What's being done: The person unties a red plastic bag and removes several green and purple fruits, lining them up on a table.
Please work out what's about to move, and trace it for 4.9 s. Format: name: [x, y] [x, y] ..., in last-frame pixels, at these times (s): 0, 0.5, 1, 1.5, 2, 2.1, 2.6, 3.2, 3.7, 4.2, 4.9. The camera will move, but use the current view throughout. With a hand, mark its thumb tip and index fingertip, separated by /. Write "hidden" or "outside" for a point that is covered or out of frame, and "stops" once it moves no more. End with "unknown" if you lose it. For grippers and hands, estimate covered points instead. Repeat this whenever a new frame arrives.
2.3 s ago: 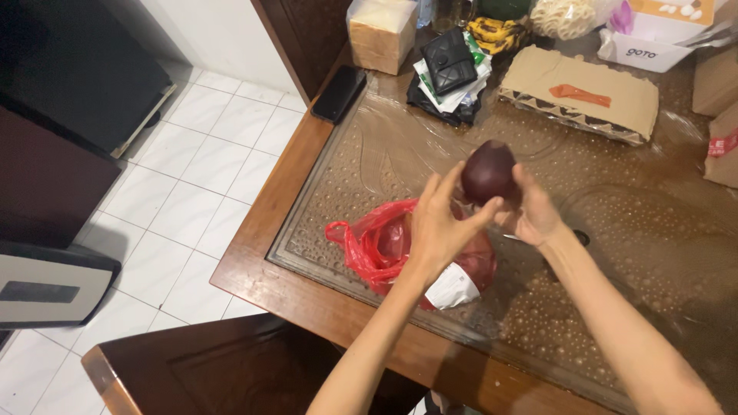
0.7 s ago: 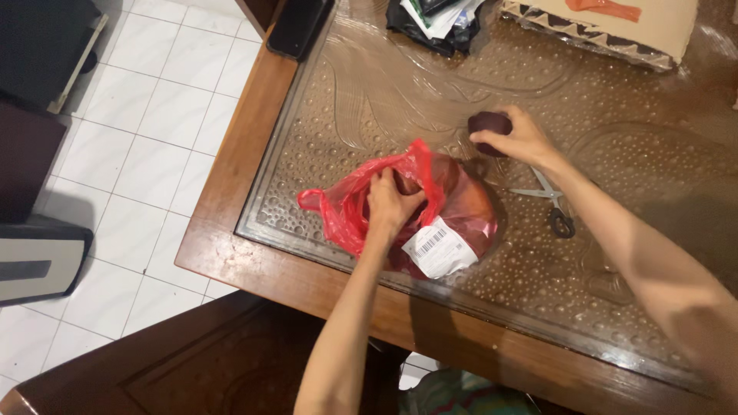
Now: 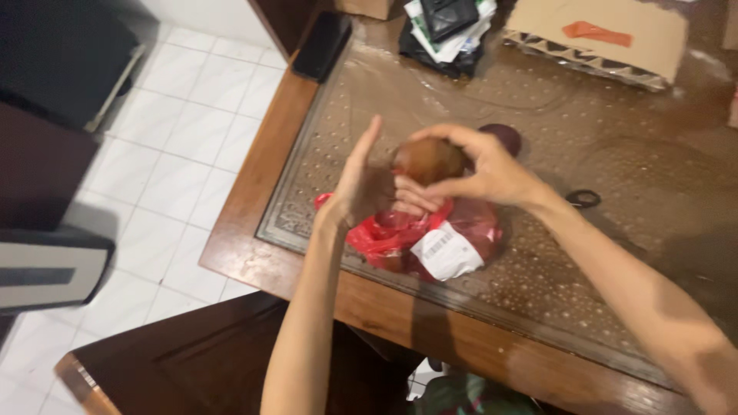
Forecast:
red plastic bag: [417, 233] [419, 224] [441, 222] [453, 220] [456, 220] [450, 219] [450, 219] [444, 217] [432, 225] [444, 224] [448, 238]
brownish avocado: [429, 161] [561, 129] [546, 141] stops
light green avocado: hidden hidden hidden hidden [459, 195] [455, 196] [540, 170] [611, 139] [586, 153] [591, 150] [591, 151]
round green avocado: hidden hidden [418, 239] hidden hidden hidden hidden hidden hidden hidden [480, 176]
left hand: [389, 135]/[420, 156] [436, 197]/[419, 200] [501, 256]/[492, 223] [493, 274]/[481, 239] [440, 231]/[436, 200] [435, 232]/[423, 184] [448, 235]/[430, 187] [456, 232]/[446, 205] [429, 256]/[418, 228] [426, 254]/[421, 232] [448, 162]/[481, 164]
right hand: [434, 193]/[420, 140] [574, 124]/[549, 122] [546, 137]/[563, 127] [472, 202]/[457, 194] [472, 199]/[444, 184] [468, 199]/[442, 186] [548, 197]/[523, 157] [625, 141]/[599, 128] [580, 154]/[594, 153] [593, 154]/[615, 145] [496, 231]/[476, 149]

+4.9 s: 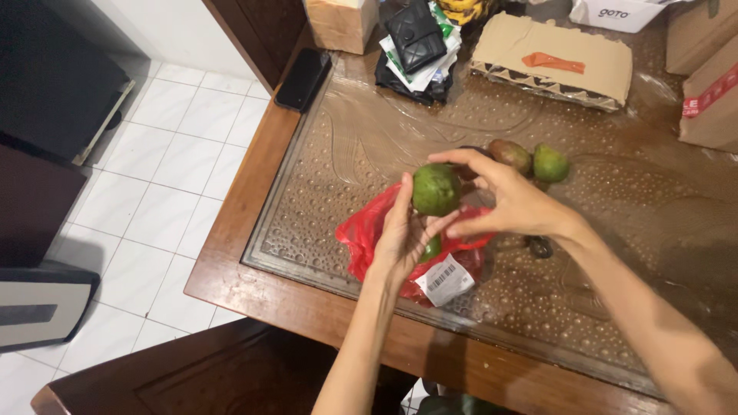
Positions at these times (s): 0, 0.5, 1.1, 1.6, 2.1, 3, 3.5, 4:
round green avocado: [436, 189] [521, 153] [590, 178] stops
glossy deep green avocado: [430, 247] [430, 247] [429, 244] [428, 238] [423, 193] [627, 206] [604, 218] [621, 213]
left hand: [407, 179]/[440, 180] [422, 204]/[423, 205] [439, 253]/[425, 234] [442, 250]/[421, 229] [399, 183]/[429, 191] [428, 241]/[420, 232] [462, 245]/[448, 219] [467, 241]/[460, 205]
right hand: [451, 238]/[429, 165] [522, 178]/[519, 134] [588, 172]/[599, 173] [578, 179]/[599, 175] [485, 187]/[473, 145] [635, 203]/[622, 199] [611, 208]/[612, 221] [601, 220]/[615, 222]

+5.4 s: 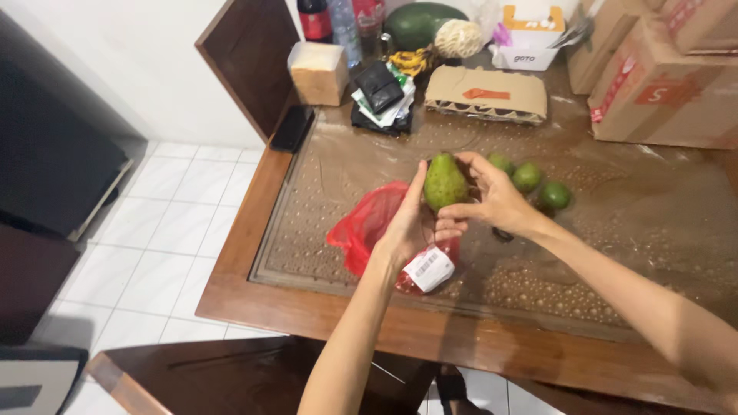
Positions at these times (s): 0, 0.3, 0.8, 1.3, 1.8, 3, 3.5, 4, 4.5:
red plastic bag: [386, 236] [398, 239] [384, 246] [388, 253] [370, 281] [397, 212] [376, 226] [370, 234] [392, 222]
speckled pear-shaped green avocado: [445, 183] [518, 170] [564, 237] [557, 236] [567, 225] stops
shiny two-tone green avocado: hidden hidden hidden hidden hidden [464, 173] [538, 224] [529, 218] [535, 222]
black-handled scissors: [499, 228] [499, 228] [499, 228] [499, 228] [499, 228] [499, 228] [499, 228] [499, 228] [473, 222]
left hand: [415, 165]/[457, 199] [399, 211]/[395, 228] [412, 258]/[410, 252] [434, 262]/[427, 255] [370, 248]/[359, 237] [420, 156]/[446, 176] [390, 226]/[382, 222] [390, 227]/[384, 224] [410, 195]/[409, 209]
right hand: [449, 214]/[444, 163] [526, 191]/[518, 160] [557, 243]/[579, 230] [555, 243]/[580, 226] [453, 255]/[442, 227] [468, 201]/[458, 154] [523, 238]/[541, 226] [515, 229]/[535, 221] [478, 251]/[480, 221]

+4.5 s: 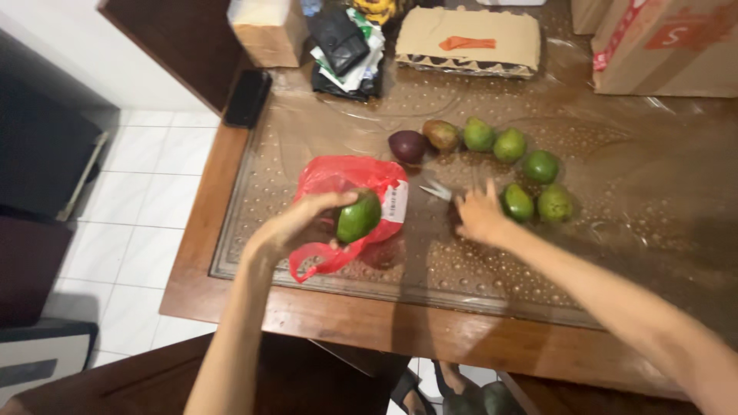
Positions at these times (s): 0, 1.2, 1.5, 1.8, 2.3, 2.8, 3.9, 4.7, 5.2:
red plastic bag: [346, 207] [346, 207] [346, 207] [346, 207] [343, 206] [385, 140] [727, 137] [474, 98] [367, 155]
dark green avocado: [359, 216] [477, 212] [485, 205] [481, 204] [464, 195] stops
black-handled scissors: [453, 198] [626, 279] [615, 277] stops
left hand: [351, 197]/[358, 208] [476, 234]/[478, 193] [471, 222]/[487, 184] [468, 224]/[481, 181] [336, 236]/[317, 230] [339, 189]/[317, 160] [471, 186]/[461, 168] [417, 130]/[407, 109] [308, 167]/[314, 143]
right hand: [457, 233]/[460, 199] [601, 255]/[607, 239] [546, 239]/[548, 219] [522, 201]/[522, 183] [381, 201]/[362, 163] [464, 121]/[449, 104] outside [593, 69]/[585, 76] [459, 95]/[464, 13]

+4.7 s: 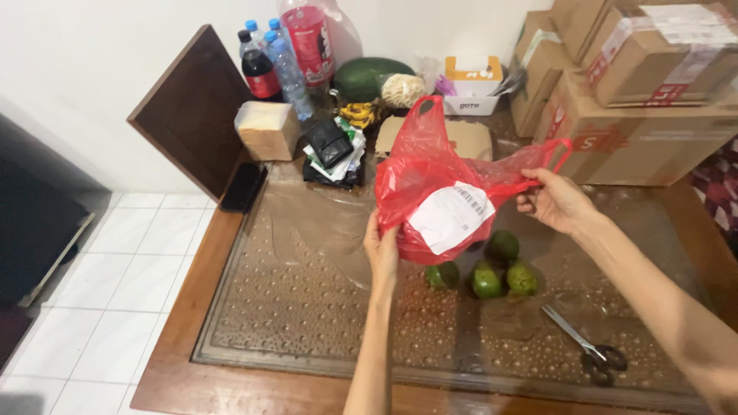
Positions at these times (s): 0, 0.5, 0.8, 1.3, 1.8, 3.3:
red plastic bag: [438, 194] [352, 240] [317, 236] [339, 229] [347, 276] [158, 290]
left hand: [393, 220]/[384, 202] [298, 252]/[305, 231] [248, 255]/[261, 243] [262, 250]/[281, 238] [288, 287]/[306, 256] [55, 310]/[86, 296]
right hand: [528, 172]/[522, 177] [424, 192]/[423, 135] [409, 178]/[402, 171] [339, 274]/[318, 248] [350, 255]/[334, 251] [131, 312]/[118, 287]

